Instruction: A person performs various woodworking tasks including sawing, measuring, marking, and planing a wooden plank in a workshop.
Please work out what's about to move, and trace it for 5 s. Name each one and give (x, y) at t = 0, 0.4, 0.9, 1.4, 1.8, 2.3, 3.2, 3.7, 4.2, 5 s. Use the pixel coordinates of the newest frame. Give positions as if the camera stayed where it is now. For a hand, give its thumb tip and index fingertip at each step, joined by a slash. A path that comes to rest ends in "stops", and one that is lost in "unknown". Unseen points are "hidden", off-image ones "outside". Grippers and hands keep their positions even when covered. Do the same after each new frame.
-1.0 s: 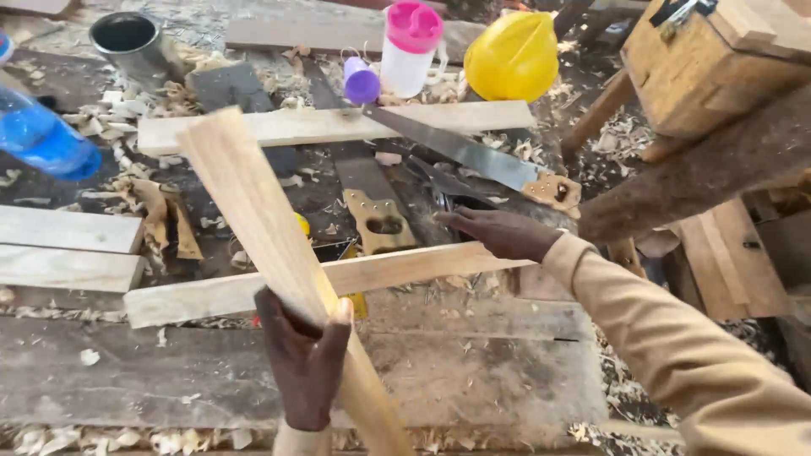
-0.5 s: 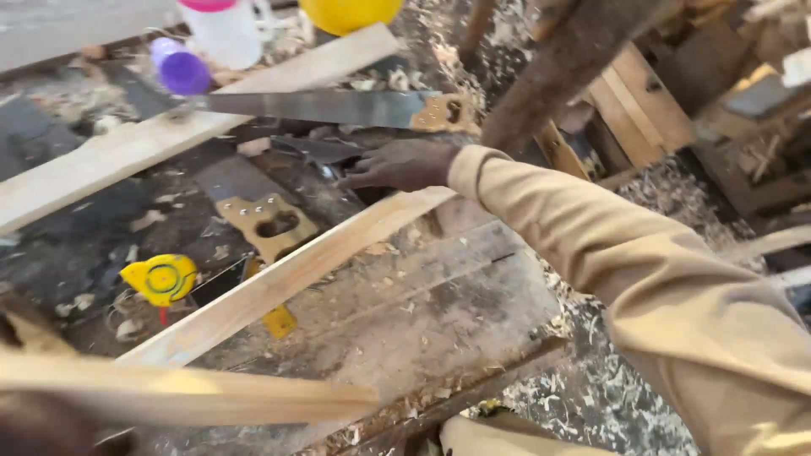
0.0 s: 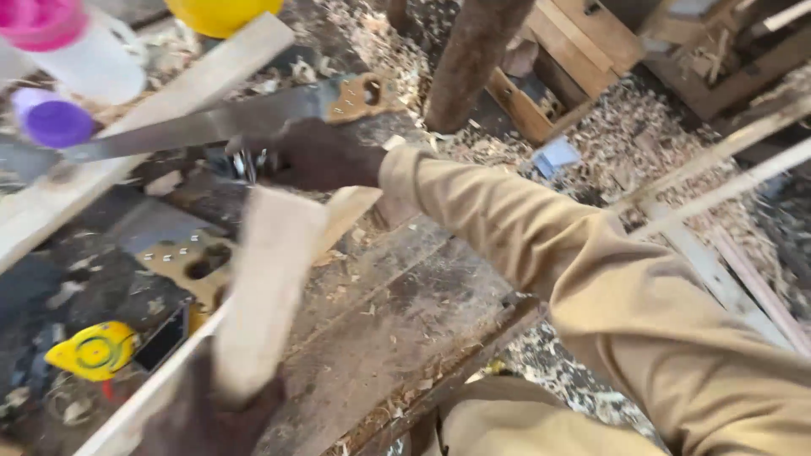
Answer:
pale wooden plank: (260, 310) (305, 353) (411, 243) (402, 240) (394, 248) (392, 243) (397, 240) (414, 237) (380, 284) (396, 248)
metal hand plane: (253, 162) (520, 163) (537, 183) (543, 201) (546, 197) (510, 162) (525, 185) (544, 211) (600, 232) (546, 184)
left hand: (281, 384)/(214, 341) (394, 315)/(375, 256) (480, 216)/(455, 165) (462, 227)/(444, 167) (462, 228)/(444, 167) (460, 219)/(443, 168) (460, 231)/(444, 167) (484, 215)/(439, 168) (430, 209)/(401, 237) (468, 225)/(446, 170)
right hand: (256, 174)/(224, 151) (557, 160)/(535, 148) (596, 180)/(581, 212) (584, 198)/(578, 219) (594, 187)/(568, 194) (554, 152)/(552, 187) (567, 179)/(550, 194) (586, 202)/(588, 232) (647, 221)/(638, 246) (593, 175)/(567, 178)

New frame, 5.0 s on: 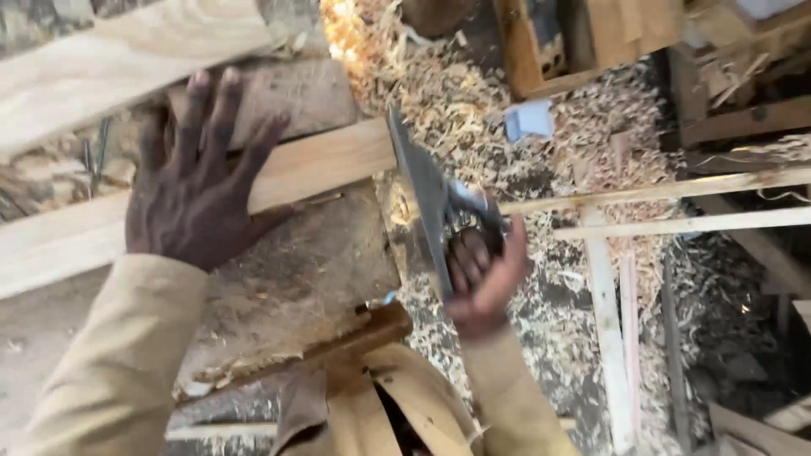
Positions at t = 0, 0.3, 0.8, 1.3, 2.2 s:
pale wooden plank: (108, 232) (128, 209) (133, 208) (123, 202) (127, 228)
metal hand plane: (433, 203) (432, 206) (417, 159) (415, 155) (425, 167)
left hand: (298, 215)/(281, 108) (306, 211)/(276, 98) (301, 202)/(279, 100) (299, 202)/(268, 87) (304, 206)/(277, 106)
right hand: (510, 214)/(475, 199) (509, 218)/(488, 268) (485, 167)/(446, 166) (483, 170)/(469, 207) (503, 178)/(491, 222)

